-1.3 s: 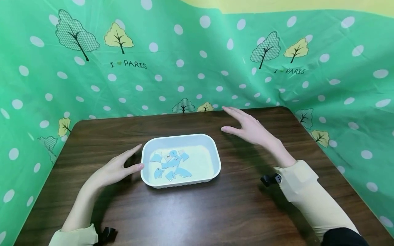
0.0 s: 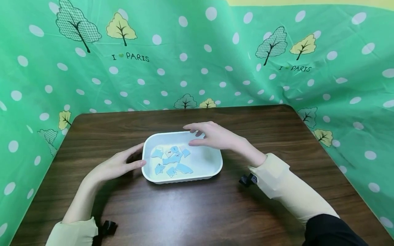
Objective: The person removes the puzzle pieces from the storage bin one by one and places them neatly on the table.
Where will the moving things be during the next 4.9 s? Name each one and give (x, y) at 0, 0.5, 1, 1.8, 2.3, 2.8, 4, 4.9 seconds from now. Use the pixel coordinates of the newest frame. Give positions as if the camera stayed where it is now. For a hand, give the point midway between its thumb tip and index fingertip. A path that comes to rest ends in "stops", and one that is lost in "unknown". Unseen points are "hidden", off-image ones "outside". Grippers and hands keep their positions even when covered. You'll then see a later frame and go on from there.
small light blue bow-shaped puzzle piece: (186, 153) (186, 153) (186, 153) (184, 150) (184, 151) (184, 151) (184, 149) (210, 129)
right hand: (191, 137) (187, 145) (190, 149) (188, 151) (188, 152) (188, 152) (188, 150) (217, 131)

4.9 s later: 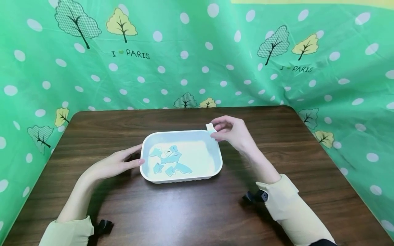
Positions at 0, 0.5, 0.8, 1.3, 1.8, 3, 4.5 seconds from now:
small light blue bow-shaped puzzle piece: (211, 128) (227, 132) (230, 134) (231, 139) (231, 141) (228, 146) (228, 146)
right hand: (217, 130) (234, 132) (238, 134) (238, 138) (238, 140) (236, 137) (199, 142)

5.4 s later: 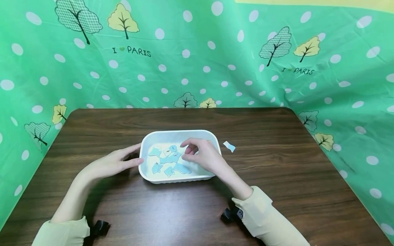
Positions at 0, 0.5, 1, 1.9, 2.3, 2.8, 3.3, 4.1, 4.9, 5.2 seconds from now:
long light blue puzzle piece: (182, 169) (182, 169) (182, 169) (180, 167) (180, 167) (180, 168) (180, 167) (204, 148) (239, 139) (245, 141)
right hand: (188, 153) (185, 161) (184, 165) (186, 169) (187, 170) (187, 170) (186, 167) (210, 149) (245, 139) (251, 140)

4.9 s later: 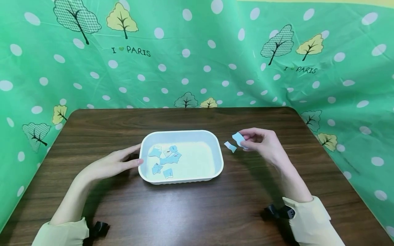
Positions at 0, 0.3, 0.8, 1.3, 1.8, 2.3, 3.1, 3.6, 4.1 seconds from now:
long light blue puzzle piece: (240, 140) (245, 142) (249, 142) (247, 143) stops
right hand: (246, 140) (252, 140) (257, 140) (255, 142) (253, 144) stops

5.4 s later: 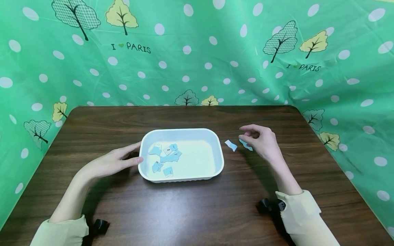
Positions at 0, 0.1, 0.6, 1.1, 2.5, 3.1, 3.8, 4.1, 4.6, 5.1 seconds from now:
right hand: (246, 134) (245, 133) (236, 132) (225, 133) (208, 139) (198, 142) (194, 146) (190, 148) (183, 152) (176, 157)

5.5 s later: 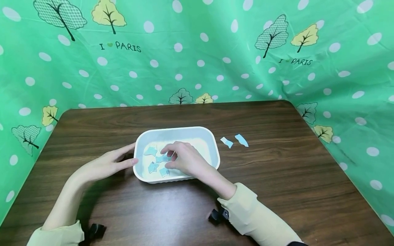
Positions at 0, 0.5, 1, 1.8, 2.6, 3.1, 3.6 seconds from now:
squarish light blue puzzle piece: (164, 172) (164, 172) (164, 172) (165, 172) (165, 172) (165, 169) (169, 164)
right hand: (169, 160) (169, 167) (168, 173) (171, 174) (172, 174) (170, 168) (173, 162)

